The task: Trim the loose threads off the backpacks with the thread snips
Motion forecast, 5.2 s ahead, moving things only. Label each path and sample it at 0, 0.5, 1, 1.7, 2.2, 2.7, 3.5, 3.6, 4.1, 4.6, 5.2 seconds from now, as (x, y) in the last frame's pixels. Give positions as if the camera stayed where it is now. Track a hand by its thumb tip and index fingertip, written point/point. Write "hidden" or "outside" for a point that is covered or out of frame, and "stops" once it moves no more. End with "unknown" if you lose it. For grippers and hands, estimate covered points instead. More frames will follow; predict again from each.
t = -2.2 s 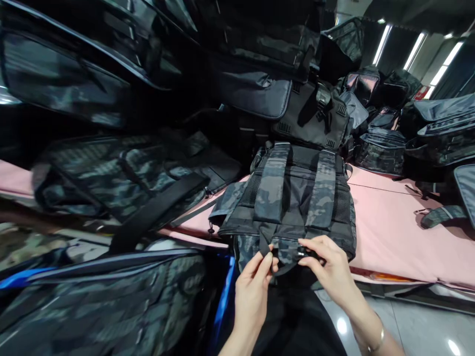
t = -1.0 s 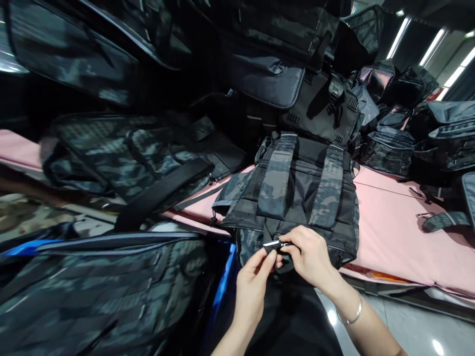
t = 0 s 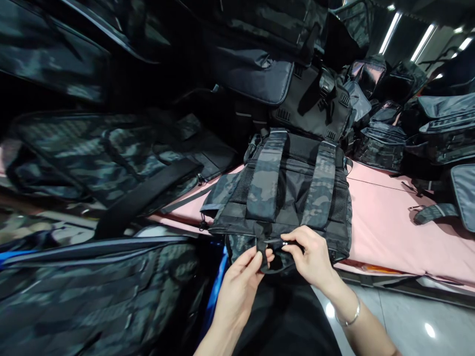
black and camouflage backpack: (286, 198) (286, 196) (289, 199) (289, 199) (291, 199) (289, 198) (291, 198) (291, 198) (289, 197) (291, 197) (310, 206)
red-handled thread snips: (291, 243) (337, 273) (323, 268) (324, 266) (327, 264) (322, 265) (315, 267) (315, 270) (326, 264) (321, 261) (340, 275)
left hand: (264, 254)/(263, 247) (296, 263)/(296, 251) (297, 259)/(296, 257) (294, 260)/(295, 258) (293, 260)/(294, 257) (294, 259)/(293, 259) (295, 267)/(297, 261) (294, 266)/(295, 253) (291, 259)/(292, 252) (288, 261)/(293, 257) (251, 255)/(244, 234)
right hand: (289, 242)/(282, 241) (327, 263)/(328, 252) (312, 271)/(316, 257) (315, 269)/(317, 257) (316, 266)/(317, 257) (314, 267)/(317, 257) (307, 247)/(302, 257) (311, 245)/(303, 253) (314, 256)/(315, 251) (315, 262)/(311, 260) (329, 271)/(334, 260)

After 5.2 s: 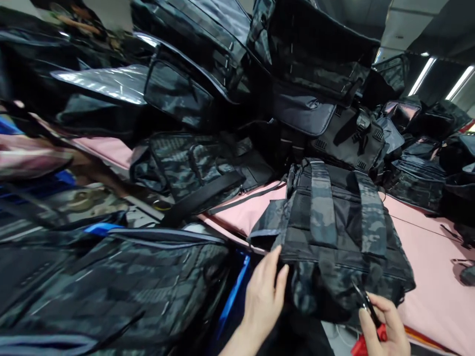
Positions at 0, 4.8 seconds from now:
black and camouflage backpack: (341, 232) (354, 241)
red-handled thread snips: (371, 316) (389, 353)
left hand: (282, 270)/(281, 247) (388, 333)/(374, 303)
right hand: (359, 308)/(364, 298) (380, 342)/outside

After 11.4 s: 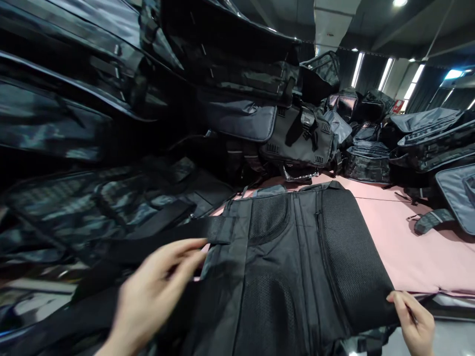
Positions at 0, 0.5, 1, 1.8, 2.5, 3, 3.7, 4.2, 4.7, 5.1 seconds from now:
black and camouflage backpack: (286, 267) (292, 272) (292, 275) (283, 274) stops
red-handled thread snips: hidden hidden (412, 306) (284, 255) (289, 253) (296, 249) (299, 249) (302, 250) (311, 246) (317, 240)
left hand: (207, 258)/(208, 243) (256, 249)/(254, 255) (255, 236)/(255, 241) (247, 234)/(251, 239) (241, 241)/(242, 217) (256, 250)/(258, 256) (243, 273)/(246, 274) (250, 255)/(251, 258) (270, 291)/(274, 302) (278, 236)/(275, 234)
right hand: (396, 301)/(391, 303) (399, 315)/(394, 317) (394, 295)/(392, 290) (279, 258)/(280, 253) (282, 254)/(284, 254) (288, 252)/(288, 247) (288, 252)/(289, 247) (290, 251)/(292, 246) (298, 234)/(301, 234) (305, 229)/(307, 228)

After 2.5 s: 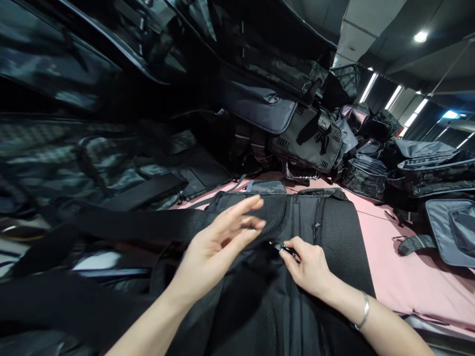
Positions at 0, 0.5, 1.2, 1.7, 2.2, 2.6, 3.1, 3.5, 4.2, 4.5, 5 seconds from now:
red-handled thread snips: (289, 252) (298, 249) (301, 250) (305, 252) (313, 249) (320, 244) (317, 243) (305, 236) (313, 240) (322, 239) (307, 239)
left hand: (256, 230)/(258, 206) (258, 243)/(257, 250) (246, 265)/(244, 266) (250, 247)/(250, 250) (272, 289)/(274, 300) (283, 233)/(277, 231) (282, 216)/(275, 221) (285, 220)/(279, 222) (285, 223)/(281, 237) (294, 227)/(295, 220) (284, 214)/(280, 217)
right hand: (284, 252)/(283, 253) (290, 251)/(290, 246) (290, 251)/(291, 246) (292, 250)/(294, 246) (304, 235)/(304, 236) (310, 231)/(311, 230) (304, 233)/(306, 232) (296, 235)/(298, 229) (304, 231)/(302, 233) (315, 221)/(313, 224) (297, 238)/(299, 232)

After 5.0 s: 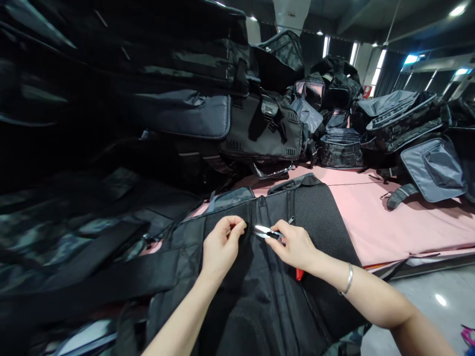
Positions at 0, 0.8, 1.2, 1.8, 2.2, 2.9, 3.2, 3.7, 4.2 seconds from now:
red-handled thread snips: (279, 237) (282, 238) (280, 245) (284, 243) (295, 236) stops
left hand: (243, 224)/(243, 227) (257, 252)/(249, 255) (241, 248)/(238, 256) (251, 256)/(247, 260) (266, 263)/(263, 273) (111, 350)/(79, 318) (290, 343)/(299, 312) (230, 268)/(233, 264) (231, 264)/(232, 265)
right hand: (267, 241)/(269, 234) (269, 239)/(270, 235) (268, 250)/(269, 245) (270, 240)/(271, 241) (282, 227)/(283, 227) (278, 234)/(281, 231) stops

